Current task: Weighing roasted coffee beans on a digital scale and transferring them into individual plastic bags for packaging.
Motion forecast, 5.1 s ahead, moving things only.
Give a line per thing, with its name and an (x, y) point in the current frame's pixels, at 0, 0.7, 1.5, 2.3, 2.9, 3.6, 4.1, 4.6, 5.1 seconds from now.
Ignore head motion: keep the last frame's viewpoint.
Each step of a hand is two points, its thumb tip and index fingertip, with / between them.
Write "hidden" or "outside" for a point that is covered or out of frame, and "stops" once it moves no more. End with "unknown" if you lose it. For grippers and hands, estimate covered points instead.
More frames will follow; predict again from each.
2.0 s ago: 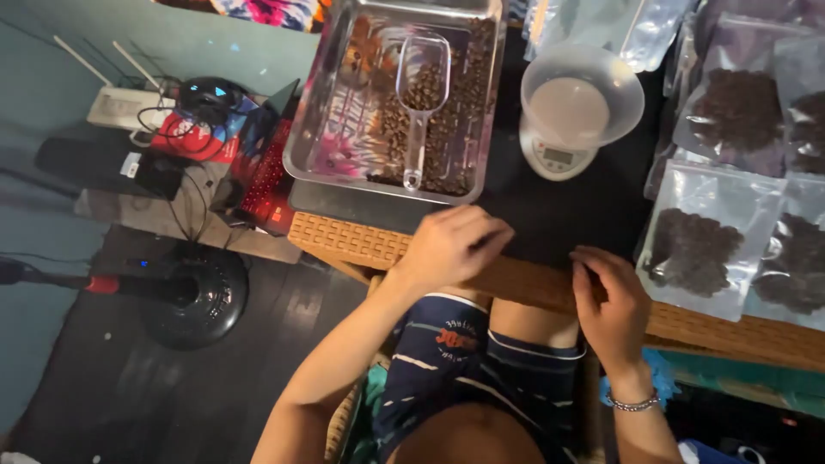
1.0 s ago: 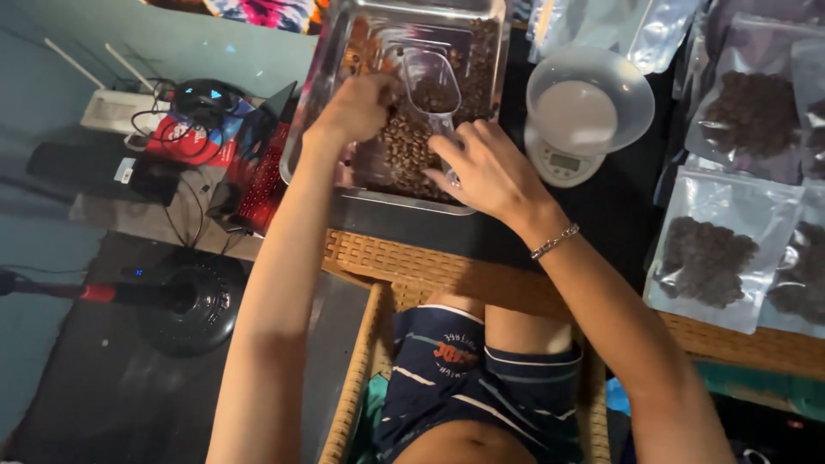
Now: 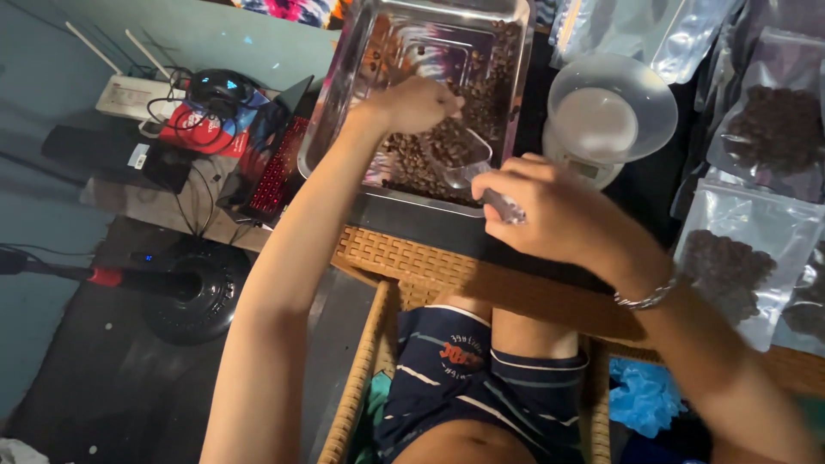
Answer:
clear plastic scoop: (467, 162) (481, 164) (487, 136) (487, 148) (480, 178) (476, 144) (493, 124) (548, 124) (733, 104)
left hand: (466, 100)/(461, 121) (460, 59)/(460, 52) (529, 77)/(481, 108) (461, 44)/(447, 45) (424, 127)/(433, 143) (471, 106)/(459, 118) (472, 2)/(462, 23) (494, 55)/(515, 69) (557, 43)/(564, 39)
right hand: (491, 214)/(480, 200) (498, 236)/(490, 223) (481, 188)/(471, 172) (492, 226)/(485, 210) (500, 241)/(489, 225) (483, 205)/(472, 186) (501, 207)/(494, 191) (618, 183)/(614, 156) outside/(819, 142)

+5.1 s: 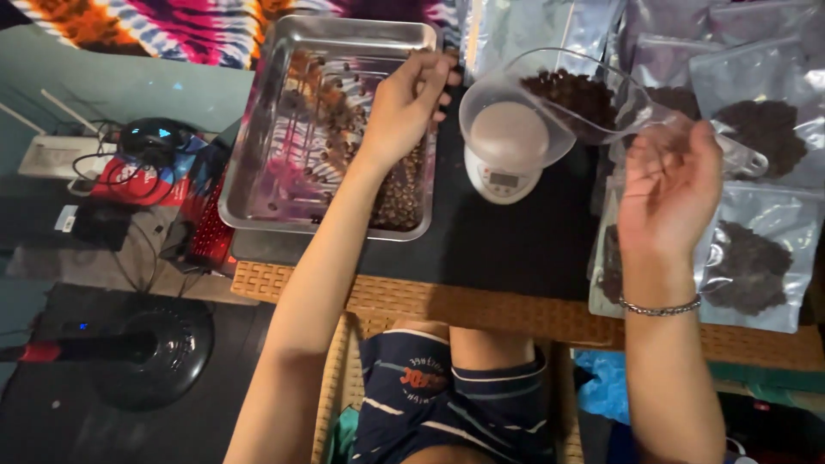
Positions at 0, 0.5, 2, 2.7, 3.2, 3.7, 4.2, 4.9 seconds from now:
clear plastic scoop: (608, 108) (620, 116) (615, 101) (647, 123) (659, 121) (662, 113) (662, 113) (642, 105)
left hand: (443, 69)/(454, 64) (448, 101)/(442, 96) stops
right hand: (699, 124)/(684, 134) (691, 108)/(673, 109) (693, 83)/(671, 92) (735, 105)/(706, 111) (752, 103)/(723, 107) (757, 98)/(734, 98) (752, 95)/(730, 96) (723, 85)/(703, 89)

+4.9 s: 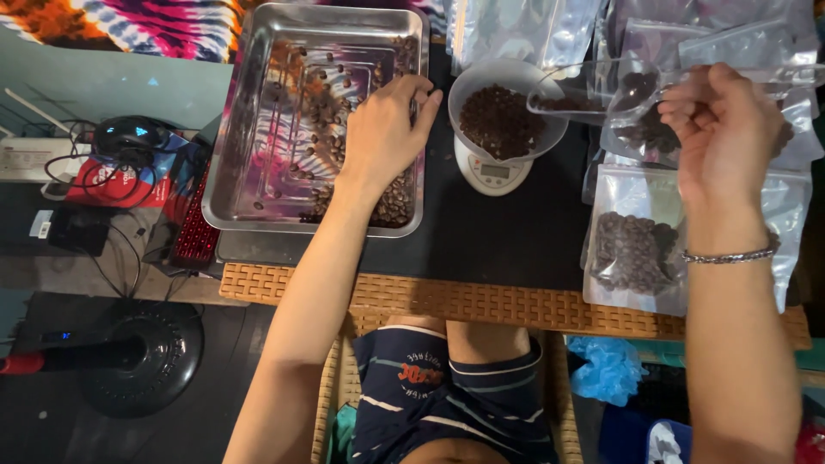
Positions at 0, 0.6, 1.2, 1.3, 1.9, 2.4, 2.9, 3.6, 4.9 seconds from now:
clear plastic scoop: (632, 93) (622, 97) (618, 93) (620, 85) (621, 81) (378, 140) (354, 131) (351, 106) (351, 106)
left hand: (437, 95)/(430, 92) (436, 96)/(428, 92) (437, 95)/(428, 91) (437, 96)/(428, 91) (441, 97)/(437, 92) (388, 82)/(381, 36) (335, 101)/(323, 72) (436, 125)/(421, 95) (349, 166)/(359, 146)
right hand: (712, 71)/(692, 76) (705, 77)/(686, 81) (701, 68)/(683, 75) (697, 63)/(681, 68) (700, 108)/(700, 88) (409, 258)/(419, 209) (469, 197)/(490, 203) (486, 192)/(485, 178) (418, 149)/(412, 148)

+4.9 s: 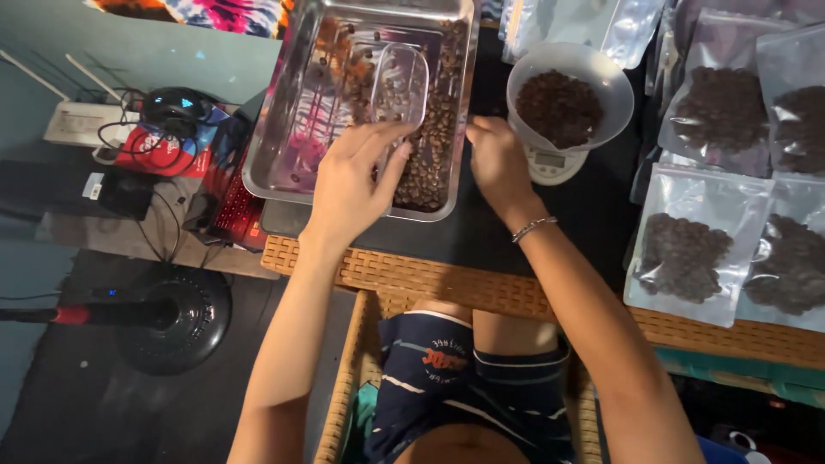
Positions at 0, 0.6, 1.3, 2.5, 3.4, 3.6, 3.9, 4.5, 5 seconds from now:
left hand: (405, 148)/(416, 129) (466, 121)/(475, 102) (501, 115)/(503, 101) (477, 60)/(479, 57) (481, 69)/(480, 81) (475, 44)/(485, 44) (553, 89)/(555, 68) (475, 174)/(466, 163) (453, 210)/(447, 196)
right hand: (465, 136)/(458, 135) (511, 208)/(502, 196) (620, 108)/(633, 80) (619, 261)/(611, 249) (617, 262)/(609, 248) (613, 262)/(607, 248) (590, 245)/(584, 226) (483, 121)/(486, 107) (470, 106)/(479, 101)

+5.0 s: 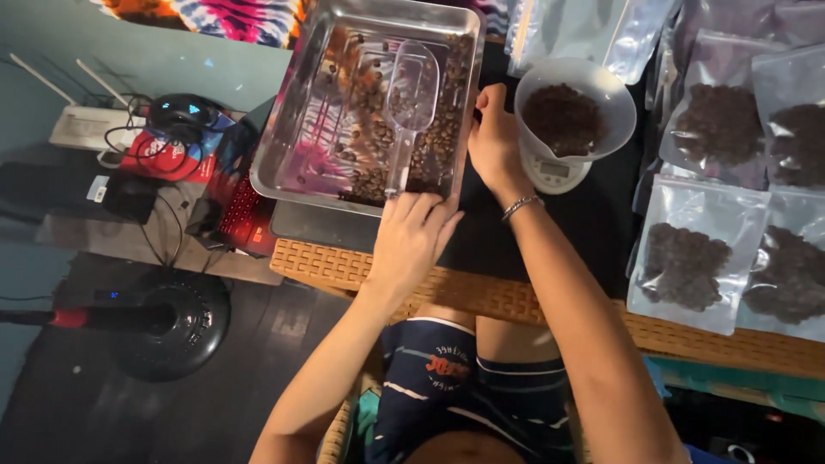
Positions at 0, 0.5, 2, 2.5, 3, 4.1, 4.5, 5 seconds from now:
empty silver zip pouch: hidden hidden hidden (583, 28) hidden (570, 245) (570, 245) (572, 266)
left hand: (460, 212)/(455, 199) (456, 216)/(451, 200) (491, 244)/(487, 219) (487, 240)/(483, 217) (491, 241)/(490, 220) (496, 246)/(500, 241) (495, 236)/(506, 233) (496, 267)/(500, 267)
right hand: (476, 114)/(484, 108) (492, 123)/(481, 119) (602, 27)/outside (600, 3)/outside unknown

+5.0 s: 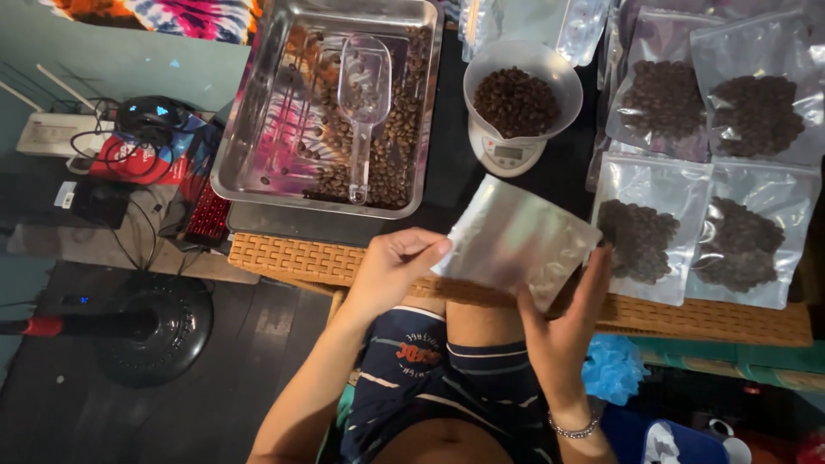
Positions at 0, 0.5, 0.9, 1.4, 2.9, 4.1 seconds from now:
empty silver zip pouch: (518, 241) (523, 237) (513, 233) (510, 244) (523, 225) (510, 264)
left hand: (446, 247)/(451, 247) (489, 269)/(492, 246) (488, 245)/(488, 245) (493, 254)/(492, 257) (510, 302)/(491, 228) (504, 210)/(528, 230)
right hand: (520, 285)/(600, 246) (484, 253)/(496, 234) (489, 256)/(488, 246) (489, 262)/(492, 258) (540, 258)/(531, 251) (537, 251)/(545, 241)

